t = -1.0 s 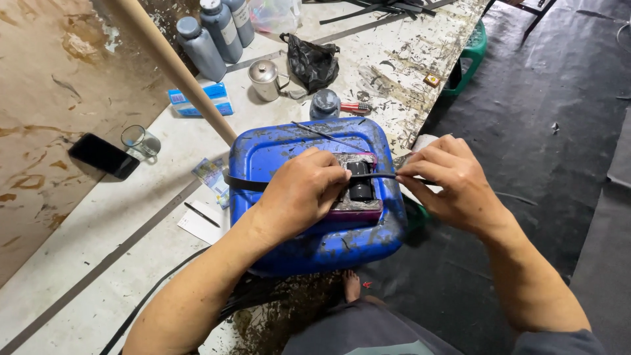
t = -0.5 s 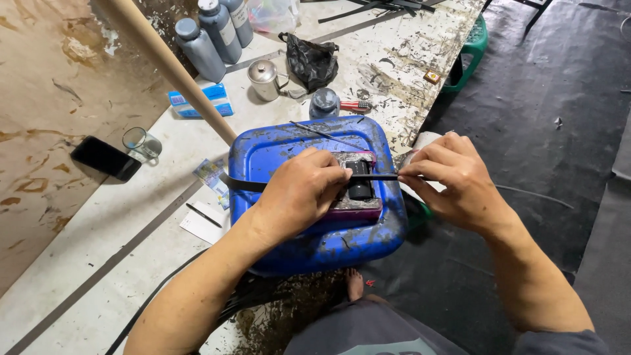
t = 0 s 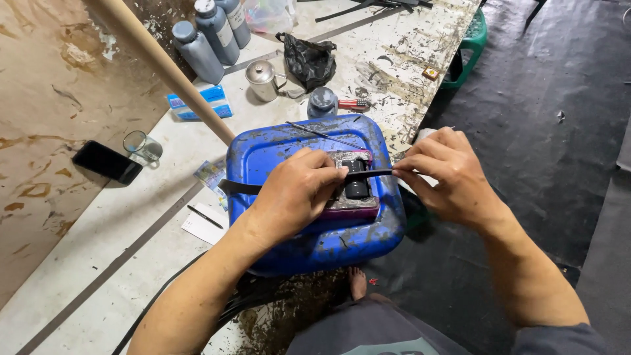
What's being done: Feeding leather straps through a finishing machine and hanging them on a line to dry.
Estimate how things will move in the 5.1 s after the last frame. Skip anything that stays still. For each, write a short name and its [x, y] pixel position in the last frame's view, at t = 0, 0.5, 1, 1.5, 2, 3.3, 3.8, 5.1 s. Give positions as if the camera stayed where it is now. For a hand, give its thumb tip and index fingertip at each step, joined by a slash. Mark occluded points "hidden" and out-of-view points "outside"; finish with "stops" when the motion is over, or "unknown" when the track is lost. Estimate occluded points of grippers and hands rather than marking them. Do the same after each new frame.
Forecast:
black leather strap: [373, 173] [373, 174] [371, 175] [371, 175] [372, 174] [354, 176] [354, 178] [372, 175]
right hand: [394, 169]/[397, 170] [395, 171]/[399, 173] [393, 172]/[398, 172] [394, 176]/[399, 176] [396, 173]/[403, 178] [363, 173]/[369, 179] [360, 173]/[366, 177] [393, 176]/[402, 179]

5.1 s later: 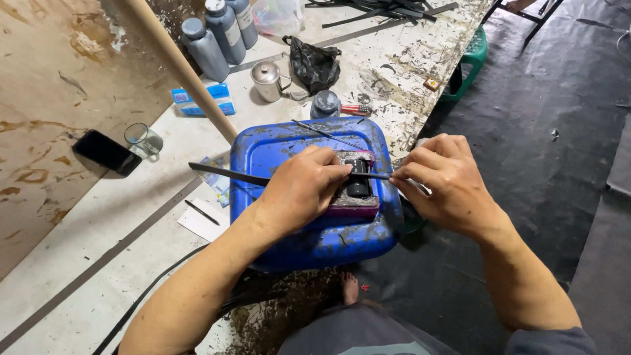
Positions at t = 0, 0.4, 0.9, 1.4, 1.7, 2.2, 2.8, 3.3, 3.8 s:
black leather strap: [373, 176] [369, 174] [366, 175] [367, 174] [355, 172] [357, 173] [369, 174] [369, 175] [386, 175]
left hand: [344, 173]/[349, 178] [343, 173]/[350, 178] [341, 173]/[348, 178] [342, 174]/[345, 177] [342, 174]/[346, 179] [342, 173]/[347, 181] [343, 174]/[347, 177] [343, 175]/[352, 176] [360, 171]/[359, 178]
right hand: [393, 178]/[402, 181] [387, 174]/[394, 176] [383, 173]/[389, 176] [386, 173]/[393, 176] [361, 171]/[367, 174] [364, 172]/[370, 173] [386, 172]/[391, 174] [384, 172]/[390, 176] [405, 170]/[412, 175]

